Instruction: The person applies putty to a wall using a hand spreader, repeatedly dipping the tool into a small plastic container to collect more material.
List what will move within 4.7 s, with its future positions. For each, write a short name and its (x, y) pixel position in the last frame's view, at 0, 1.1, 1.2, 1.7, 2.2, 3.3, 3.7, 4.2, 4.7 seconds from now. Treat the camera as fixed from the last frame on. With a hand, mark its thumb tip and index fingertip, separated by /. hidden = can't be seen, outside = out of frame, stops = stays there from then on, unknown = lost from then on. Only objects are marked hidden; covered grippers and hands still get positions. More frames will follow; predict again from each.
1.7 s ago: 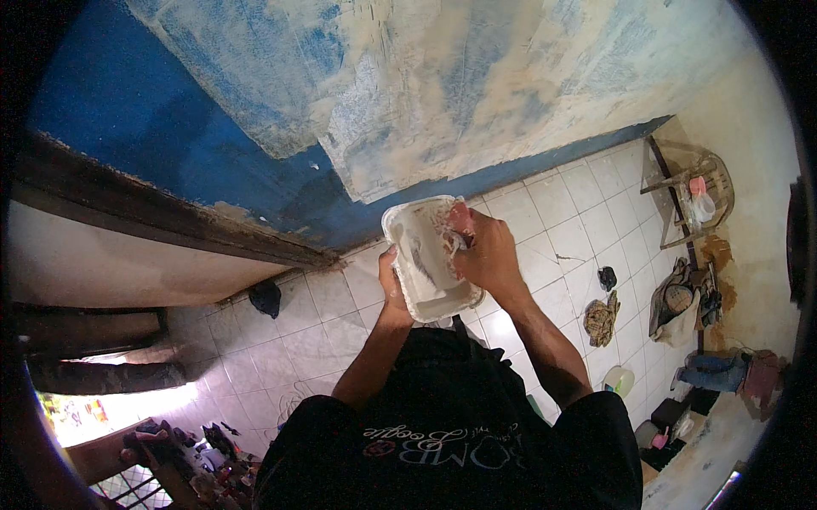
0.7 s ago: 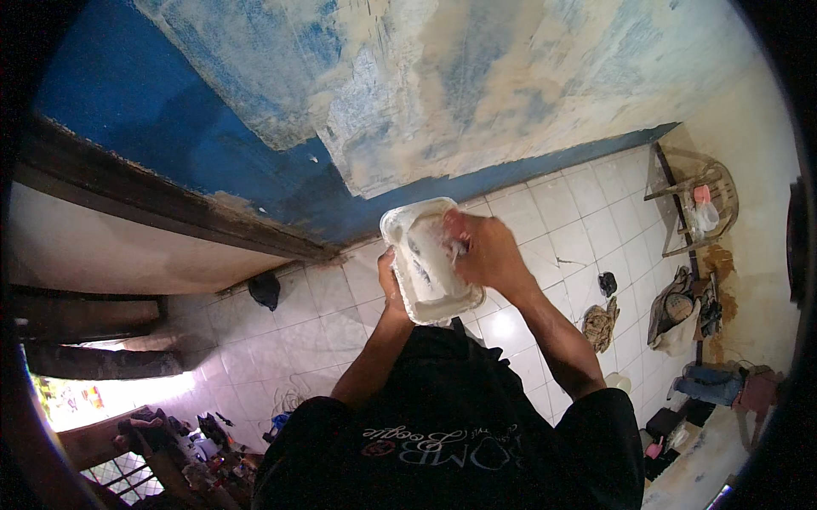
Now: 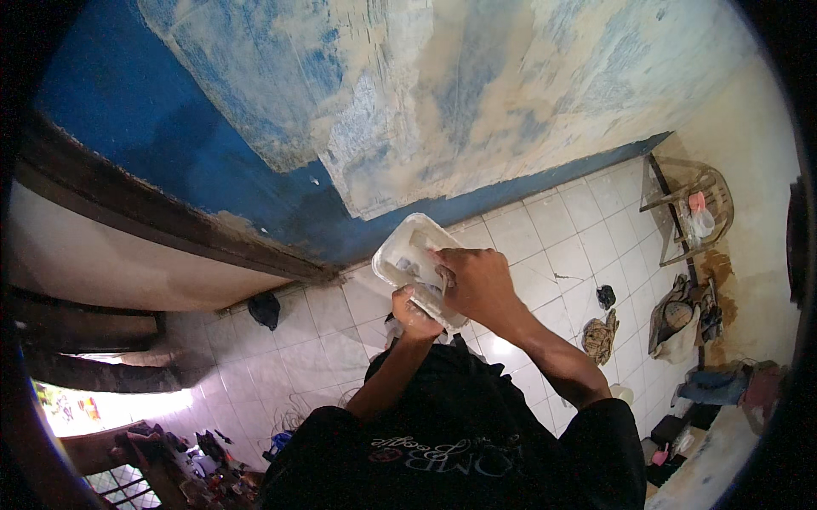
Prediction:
red putty spreader: (434, 263) (441, 249) (453, 235) (443, 249) (448, 238) (433, 228) (427, 232) (420, 240) (420, 238)
right hand: (455, 280)/(445, 259) (454, 260)/(448, 245) (458, 258)/(453, 242) (452, 262)/(453, 250) (452, 258)/(450, 245) (444, 249)/(438, 234) (439, 254)/(432, 231) (432, 258)/(425, 239) (430, 253)/(425, 235)

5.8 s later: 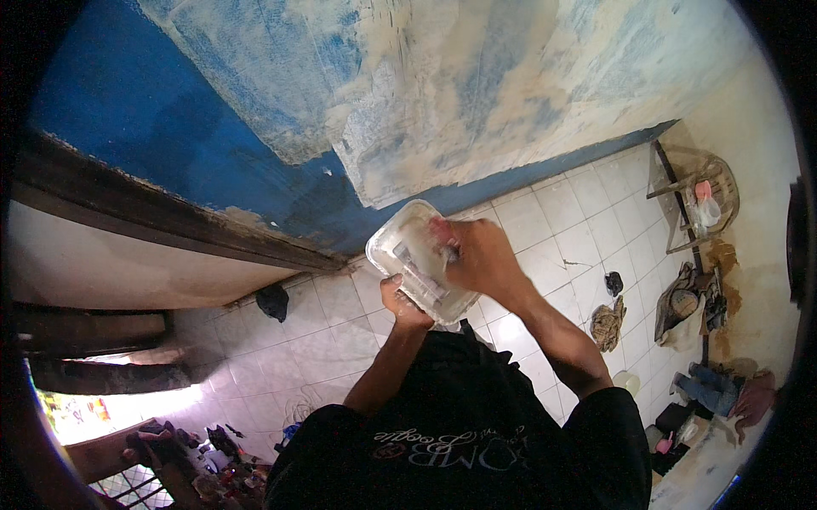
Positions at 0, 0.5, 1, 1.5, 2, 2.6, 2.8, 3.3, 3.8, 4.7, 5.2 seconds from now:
red putty spreader: (439, 236) (452, 222) (445, 233) (445, 232) (430, 249) (450, 231) (445, 234) (460, 222) (440, 240) (435, 242) (424, 250)
right hand: (445, 263)/(431, 239) (456, 244)/(447, 223) (458, 243)/(451, 223) (455, 243)/(452, 230) (448, 258)/(436, 236) (458, 244)/(452, 232) (454, 245)/(453, 235) (463, 232)/(467, 226) (450, 253)/(447, 240) (450, 259)/(443, 247) (445, 267)/(439, 252)

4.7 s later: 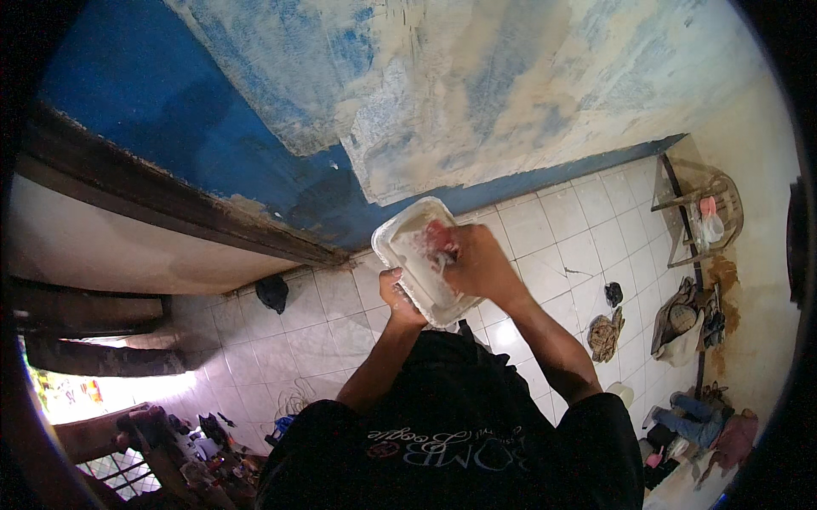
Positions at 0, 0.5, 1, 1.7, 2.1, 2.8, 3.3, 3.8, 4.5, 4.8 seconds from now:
red putty spreader: (435, 241) (424, 248) (450, 232) (444, 243) (438, 247) (415, 274) (463, 235) (454, 238) (457, 226) (440, 243)
left hand: (391, 268)/(423, 236) (393, 270)/(420, 239) (395, 272)/(421, 237) (396, 272)/(422, 240) (398, 270)/(424, 240) (401, 275)/(422, 254) (395, 276)/(427, 237) (395, 276)/(425, 239) stops
right hand: (450, 258)/(444, 246) (445, 266)/(439, 251) (456, 245)/(453, 236) (456, 254)/(451, 236) (448, 269)/(438, 245) (425, 286)/(419, 265) (463, 257)/(461, 248) (467, 245)/(466, 236) (463, 246)/(458, 234) (454, 251)/(450, 239)

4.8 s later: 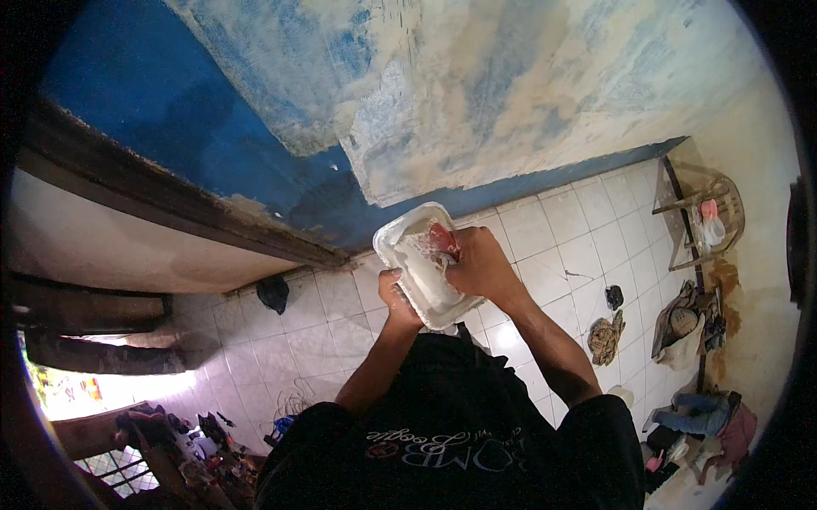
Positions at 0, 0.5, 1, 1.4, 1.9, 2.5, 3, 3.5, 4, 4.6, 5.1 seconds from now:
white plastic putty container: (428, 264) (446, 257) (455, 273) (419, 270) (380, 266) (351, 253) (299, 279) (274, 298) (280, 303) (282, 320) (287, 320)
red putty spreader: (438, 244) (438, 270) (464, 260) (463, 241) (395, 251) (385, 246) (376, 210) (366, 195) (349, 168) (379, 209) (371, 201)
left hand: (393, 271)/(420, 239) (419, 261)/(442, 244) (415, 273)/(449, 250) (367, 272)/(400, 245) (339, 260)/(374, 241) (315, 246)/(342, 231) (268, 280)/(304, 259) (245, 298)/(279, 274) (250, 304)/(283, 279) (251, 321)/(286, 298) (255, 318)/(291, 296)
right hand: (453, 251)/(448, 239) (454, 284)/(452, 266) (470, 277)/(470, 268) (450, 258)/(448, 244) (390, 263)/(392, 253) (386, 246)/(390, 231) (381, 218)/(380, 212) (370, 195)/(369, 192) (363, 161)/(354, 160) (382, 212)/(381, 208) (377, 195)/(373, 196)

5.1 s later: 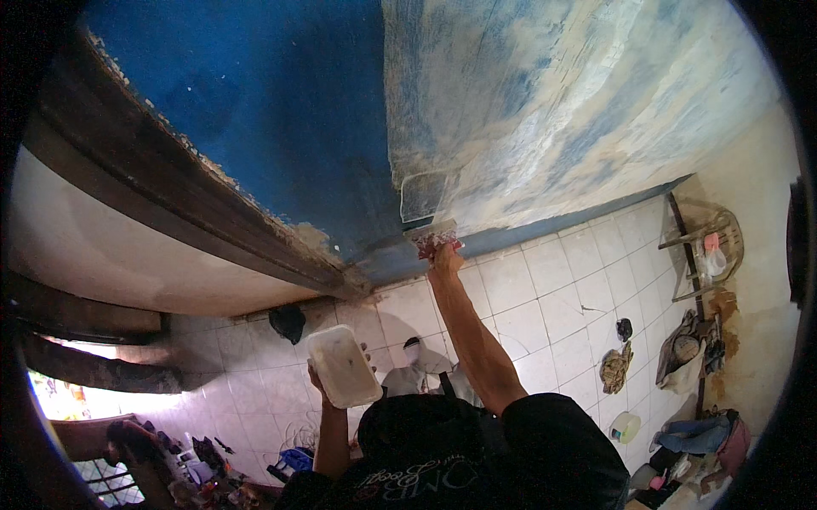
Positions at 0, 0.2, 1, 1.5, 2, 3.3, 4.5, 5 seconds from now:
white plastic putty container: (343, 366) (345, 366) (339, 377) (343, 374) (344, 377) (354, 375) stops
red putty spreader: (434, 240) (438, 231) (432, 249) (435, 244) (432, 247) (459, 246) (429, 267) (430, 253)
left hand: (305, 364)/(346, 339) (306, 363)/(348, 340) (301, 377)/(341, 352) (305, 370)/(346, 347) (306, 372)/(348, 350) (317, 373)/(357, 348) (318, 377)/(358, 355) (322, 372)/(361, 351)
right hand: (442, 234)/(435, 235) (450, 227)/(442, 227) (438, 247)/(437, 247) (447, 243)/(443, 244) (437, 242)/(434, 241) (468, 248)/(466, 243) (436, 264)/(433, 265) (436, 249)/(435, 251)

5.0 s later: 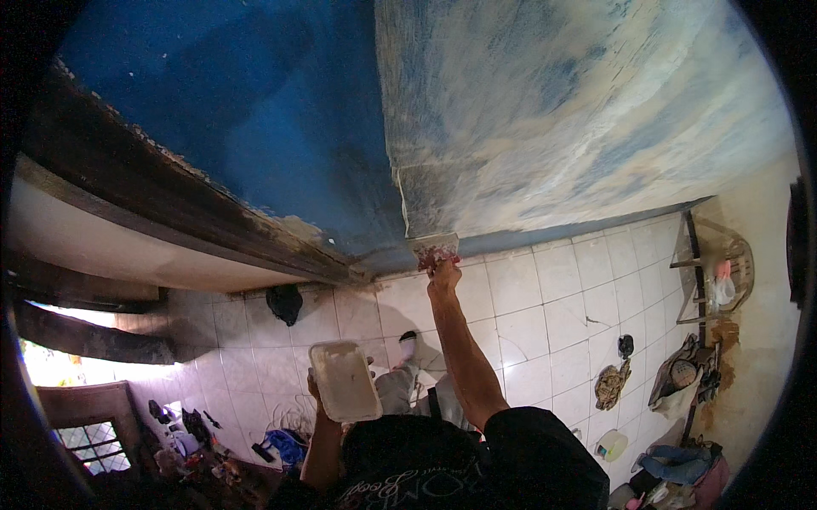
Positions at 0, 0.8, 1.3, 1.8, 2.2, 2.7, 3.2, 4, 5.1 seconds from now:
white plastic putty container: (345, 381) (345, 368) (339, 371) (335, 386) (340, 379) (338, 377) (336, 374) (333, 381) (330, 371)
red putty spreader: (435, 252) (463, 201) (467, 253) (445, 253) (451, 238) (463, 216) (441, 260) (423, 256) (432, 203)
left hand: (306, 371)/(351, 352) (306, 355)/(355, 335) (299, 362)/(344, 341) (294, 375)/(341, 355) (299, 367)/(346, 347) unknown
right hand: (442, 249)/(441, 250) (475, 201)/(463, 207) (475, 261)/(476, 255) (456, 249)/(451, 250) (460, 239)/(457, 235) (470, 224)/(465, 223) (448, 270)/(444, 261) (433, 252)/(429, 256) (444, 204)/(435, 212)

